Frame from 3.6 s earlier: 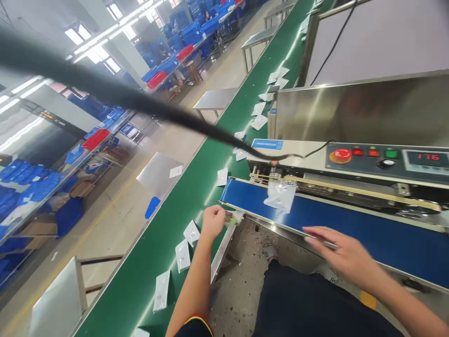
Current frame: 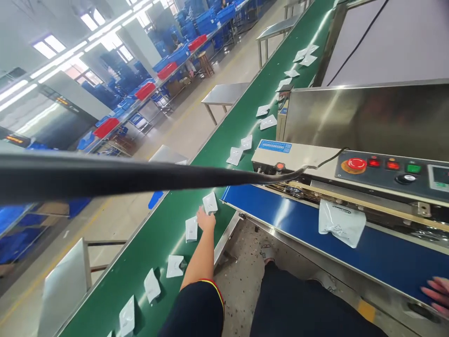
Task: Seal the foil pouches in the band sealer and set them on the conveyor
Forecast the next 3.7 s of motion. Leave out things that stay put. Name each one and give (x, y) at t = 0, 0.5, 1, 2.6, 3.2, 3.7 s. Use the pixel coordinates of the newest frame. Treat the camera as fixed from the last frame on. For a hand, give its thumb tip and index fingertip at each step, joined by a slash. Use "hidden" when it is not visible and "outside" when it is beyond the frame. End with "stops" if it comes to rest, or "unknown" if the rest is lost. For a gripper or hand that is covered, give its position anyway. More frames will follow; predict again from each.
white foil pouch: (210, 202) (236, 217) hidden (296, 193) (296, 193) hidden
white foil pouch: hidden hidden hidden hidden (326, 241) outside
left hand: (211, 214)/(204, 208) (219, 205)/(221, 209) (440, 249)/(420, 255) unknown

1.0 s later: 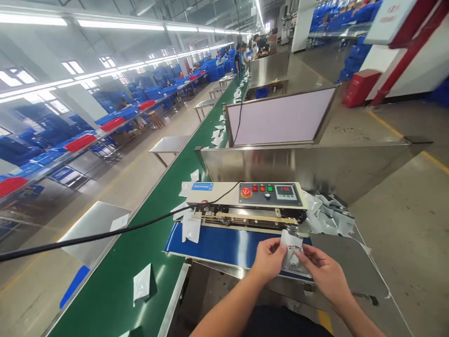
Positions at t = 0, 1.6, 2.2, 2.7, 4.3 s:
white foil pouch: (292, 249) (177, 234) (177, 234) hidden hidden
white foil pouch: hidden hidden (246, 263) (324, 255) (227, 236)
right hand: (297, 252)/(298, 249) (259, 266)/(263, 268) (252, 265)/(250, 260) (335, 253)/(331, 256) (262, 268)/(266, 271)

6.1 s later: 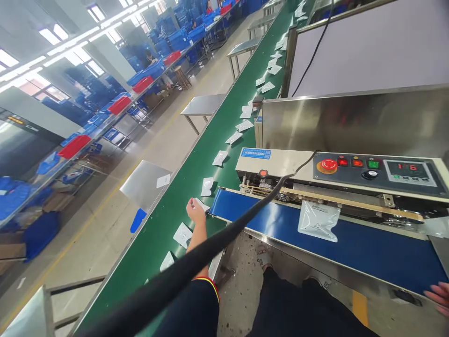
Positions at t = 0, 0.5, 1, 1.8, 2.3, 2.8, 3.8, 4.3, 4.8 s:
white foil pouch: (202, 205) (244, 215) (343, 239) (384, 236) (326, 221) (326, 221) hidden hidden hidden
white foil pouch: hidden hidden (244, 229) (244, 229) (246, 212) (247, 203) (387, 237) (325, 223) (325, 223)
white foil pouch: hidden hidden hidden hidden hidden hidden (208, 211) (203, 202) (236, 198)

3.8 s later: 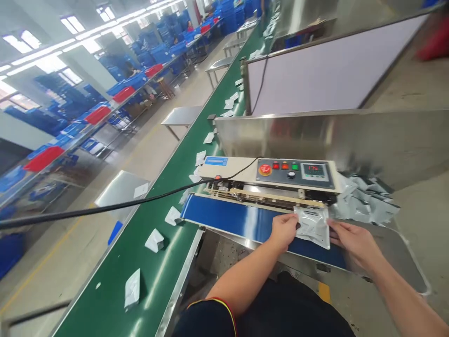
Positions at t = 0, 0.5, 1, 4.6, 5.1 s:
white foil pouch: (312, 226) (276, 219) (276, 219) hidden hidden
white foil pouch: (173, 216) (175, 209) (188, 203) hidden hidden
left hand: (299, 212)/(298, 219) (180, 212)/(177, 211) (193, 193)/(195, 198) (246, 209)/(245, 209) (178, 215)/(175, 210)

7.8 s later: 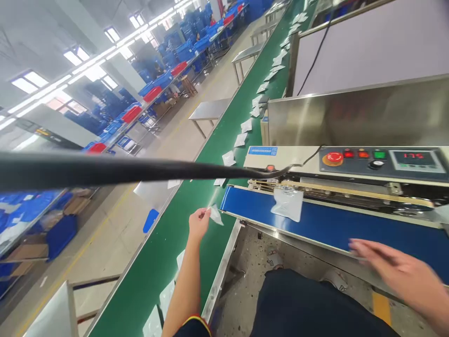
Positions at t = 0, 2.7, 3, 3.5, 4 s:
white foil pouch: (215, 215) (292, 186) (292, 186) (292, 186) hidden
white foil pouch: hidden (210, 207) (319, 221) (441, 233) (353, 221)
left hand: (210, 209)/(212, 212) (200, 210)/(204, 212) (314, 205)/(308, 213) outside unknown
right hand: (354, 243)/(349, 245) (362, 255)/(362, 254) (340, 223)/(326, 217) outside/(435, 222) (366, 230)/(355, 221)

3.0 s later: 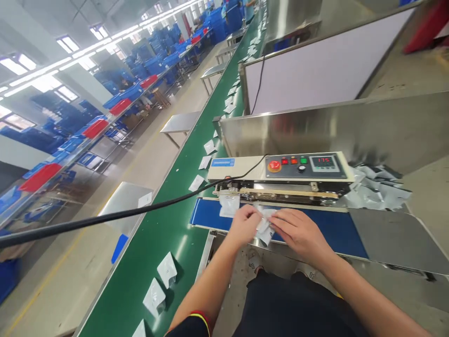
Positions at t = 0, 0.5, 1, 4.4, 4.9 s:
white foil pouch: (265, 226) (346, 221) (294, 220) hidden hidden
white foil pouch: hidden hidden hidden (318, 218) (285, 215)
left hand: (261, 212)/(258, 219) (356, 220)/(353, 220) unknown
right hand: (277, 225)/(269, 221) (354, 210)/(345, 212) (302, 227)/(296, 220) (331, 211)/(333, 214) unknown

